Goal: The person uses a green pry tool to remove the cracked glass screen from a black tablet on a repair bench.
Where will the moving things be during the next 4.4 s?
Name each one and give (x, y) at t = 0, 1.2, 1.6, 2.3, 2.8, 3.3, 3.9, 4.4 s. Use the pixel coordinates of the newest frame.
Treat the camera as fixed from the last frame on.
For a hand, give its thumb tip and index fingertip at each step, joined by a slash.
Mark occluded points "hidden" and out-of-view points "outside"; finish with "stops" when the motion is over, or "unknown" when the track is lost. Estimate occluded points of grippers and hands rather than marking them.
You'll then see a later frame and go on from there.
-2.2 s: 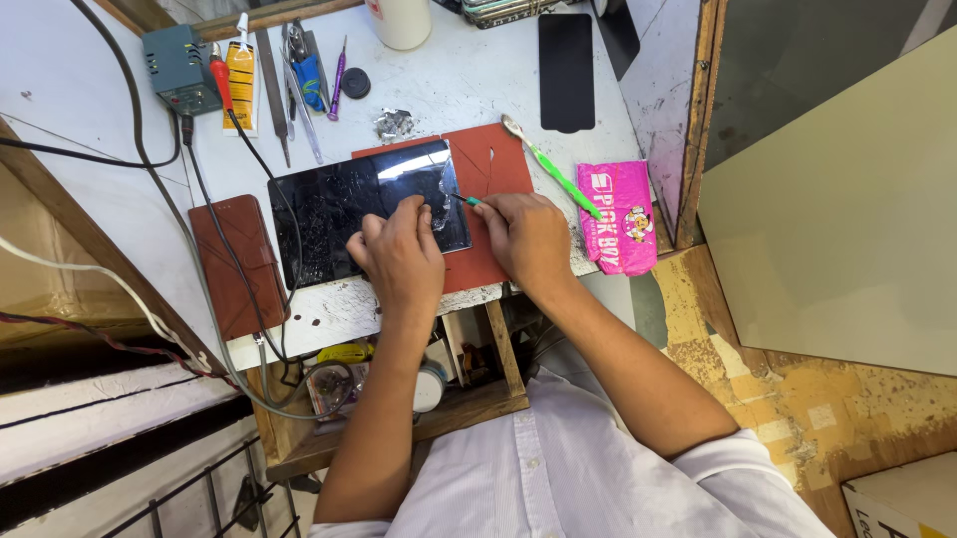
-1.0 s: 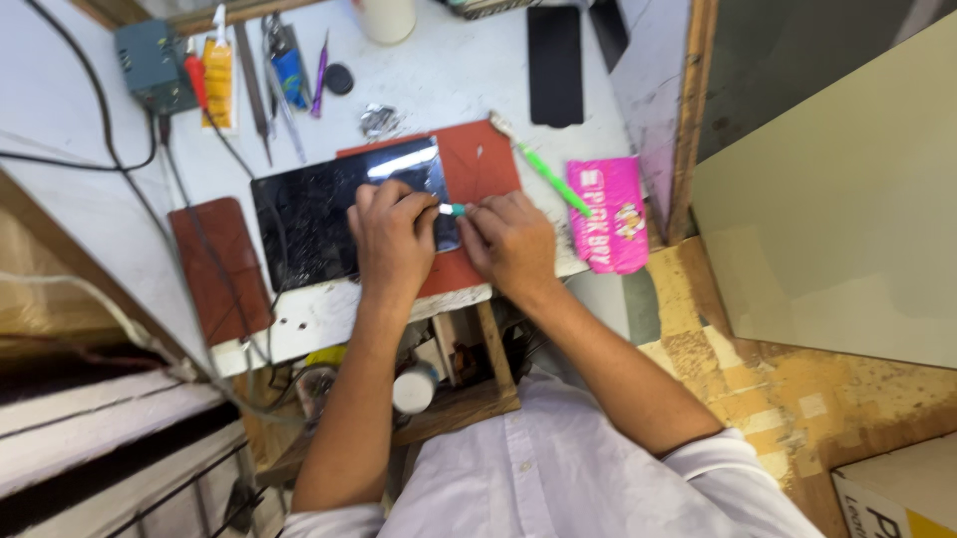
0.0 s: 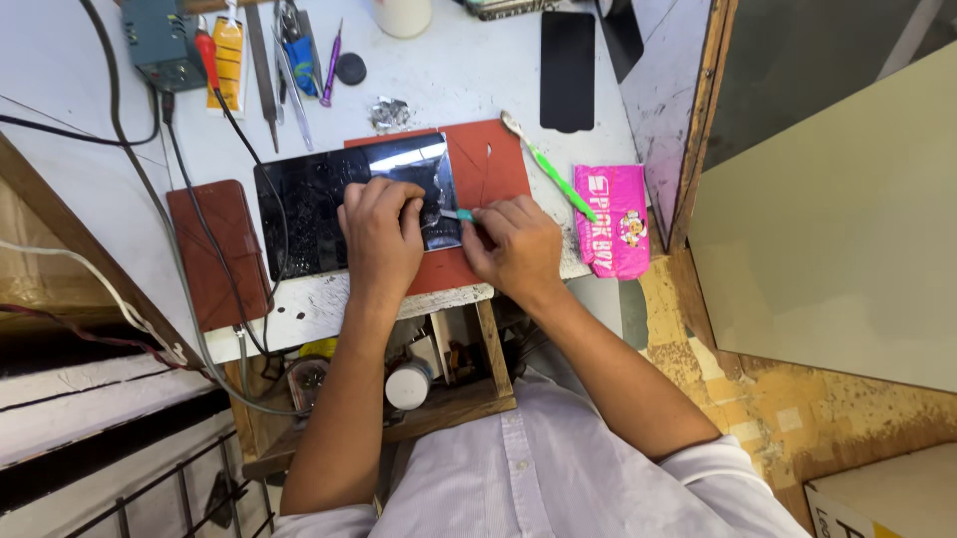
green-handled pry tool with metal blade: (465, 215) (448, 219) (453, 216) (453, 219) (456, 215) (458, 217) (446, 219) (444, 222)
left hand: (418, 203)/(419, 198) (430, 209)/(425, 205) (383, 158)/(383, 160) (360, 111)/(360, 102) (363, 118)/(360, 100) (372, 137)/(367, 124) (388, 117)/(381, 149) (377, 130)/(373, 131)
right hand: (467, 223)/(476, 217) (454, 228)/(460, 223) (461, 225)/(468, 219) (459, 228)/(466, 222) (461, 223)/(468, 219) (462, 224)/(470, 219) (452, 227)/(459, 224) (449, 229)/(458, 224)

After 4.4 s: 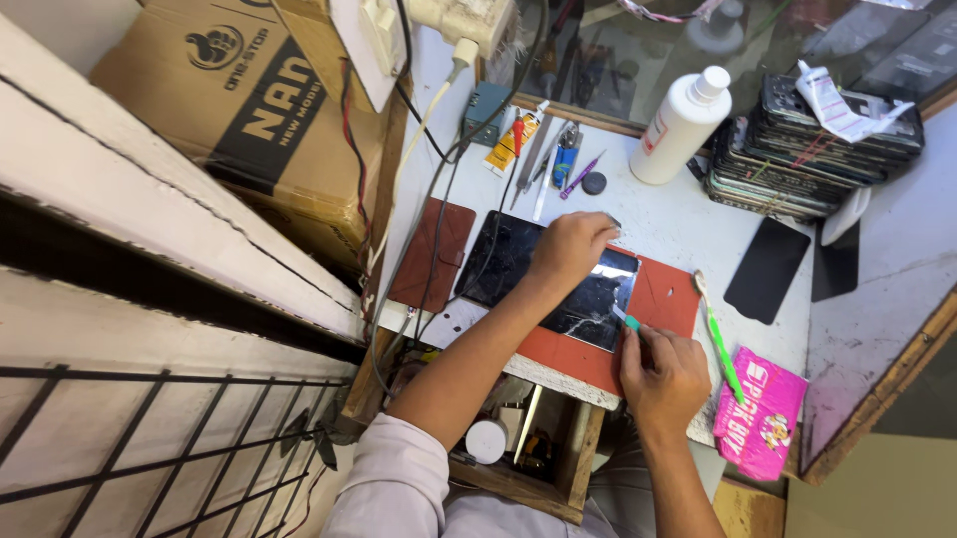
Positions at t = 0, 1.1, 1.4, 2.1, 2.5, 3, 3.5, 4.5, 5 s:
left hand: (619, 229)/(613, 227) (619, 342)/(602, 277) (617, 340)/(602, 278) (618, 339)/(603, 275) (618, 340)/(602, 276) (617, 340)/(604, 274) (618, 328)/(607, 274) (598, 316)/(602, 278) (597, 314)/(600, 279)

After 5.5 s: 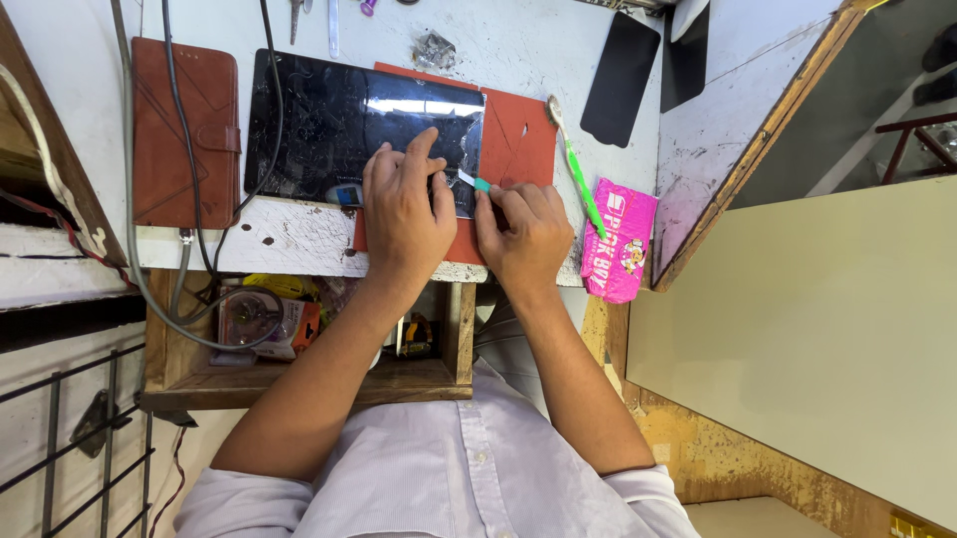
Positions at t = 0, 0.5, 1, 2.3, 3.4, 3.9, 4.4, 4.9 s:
green-handled pry tool with metal blade: (481, 184) (488, 180) (483, 181) (483, 177) (505, 184) (504, 189) (503, 185) (496, 182)
left hand: (438, 175)/(431, 130) (437, 175)/(432, 132) (455, 175)/(451, 144) (406, 29)/(410, 18) (384, 160)/(375, 162) (439, 182)/(424, 168) (430, 185)/(413, 186) (427, 186)/(415, 188)
right hand: (482, 193)/(493, 193) (490, 190)/(498, 187) (484, 191)/(496, 187) (485, 190)/(498, 187) (503, 197)/(519, 195) (502, 205)/(518, 200) (501, 199)/(516, 194) (498, 196)/(510, 191)

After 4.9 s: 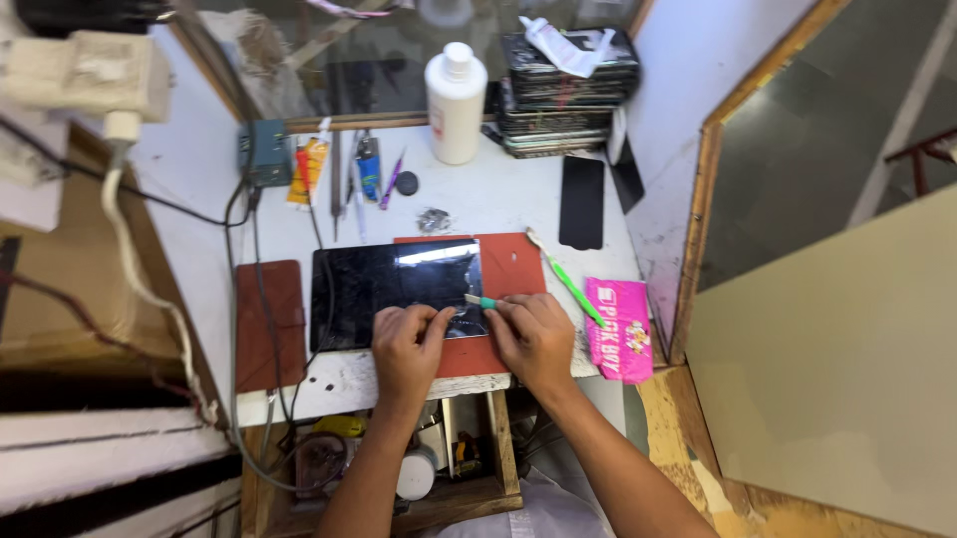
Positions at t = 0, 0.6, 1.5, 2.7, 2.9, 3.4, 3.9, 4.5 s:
left hand: (441, 317)/(431, 321) (449, 315)/(418, 349) (378, 318)/(389, 355) (475, 325)/(438, 286) (475, 326)/(440, 283) (474, 323)/(439, 279) (476, 322)/(439, 277) (476, 324)/(455, 286)

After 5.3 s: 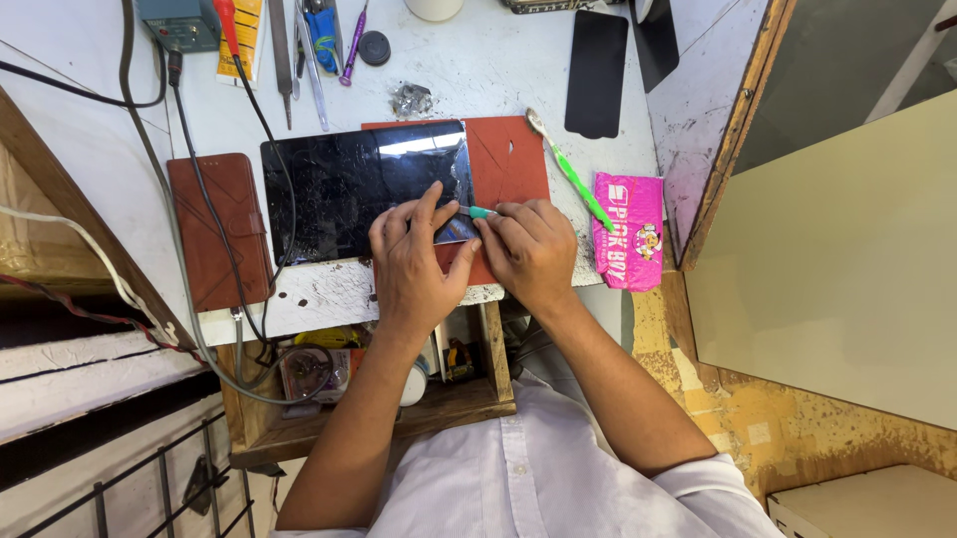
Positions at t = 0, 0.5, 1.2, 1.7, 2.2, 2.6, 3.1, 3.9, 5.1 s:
left hand: (475, 243)/(436, 187) (475, 244)/(428, 184) (470, 237)/(430, 182) (448, 233)/(412, 184) (442, 218)/(438, 212) (393, 180)/(389, 189) (399, 99)/(399, 90) (406, 86)/(406, 84) (465, 226)/(414, 169)

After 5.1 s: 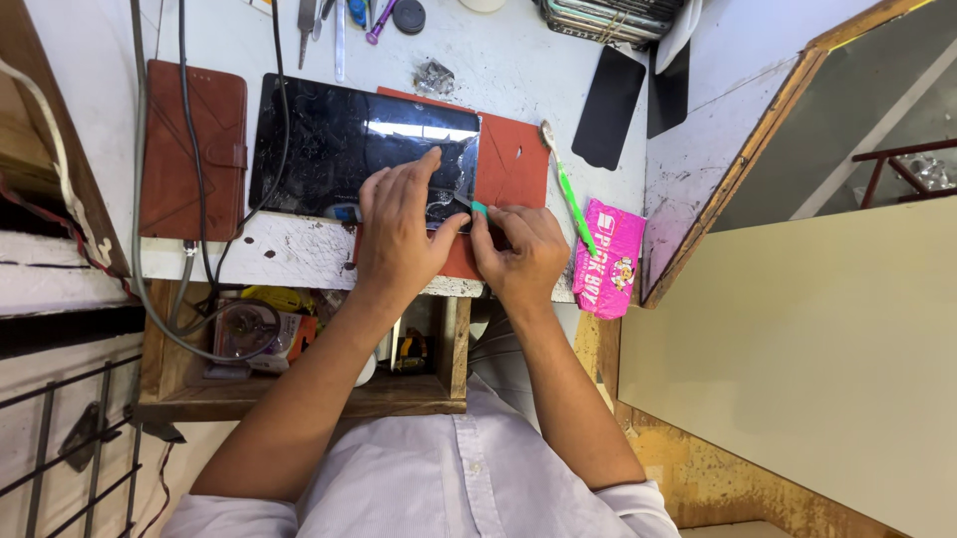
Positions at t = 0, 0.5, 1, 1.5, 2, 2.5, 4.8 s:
left hand: (464, 221)/(435, 152) (462, 216)/(429, 145) (463, 210)/(423, 133) (462, 215)/(417, 126) (459, 210)/(414, 128) (462, 210)/(418, 126) (380, 71)/(366, 69)
right hand: (479, 217)/(491, 211) (476, 218)/(487, 215) (476, 218)/(487, 215) (477, 216)/(486, 214) (475, 215)/(484, 213) (479, 216)/(490, 214) (483, 226)/(498, 243)

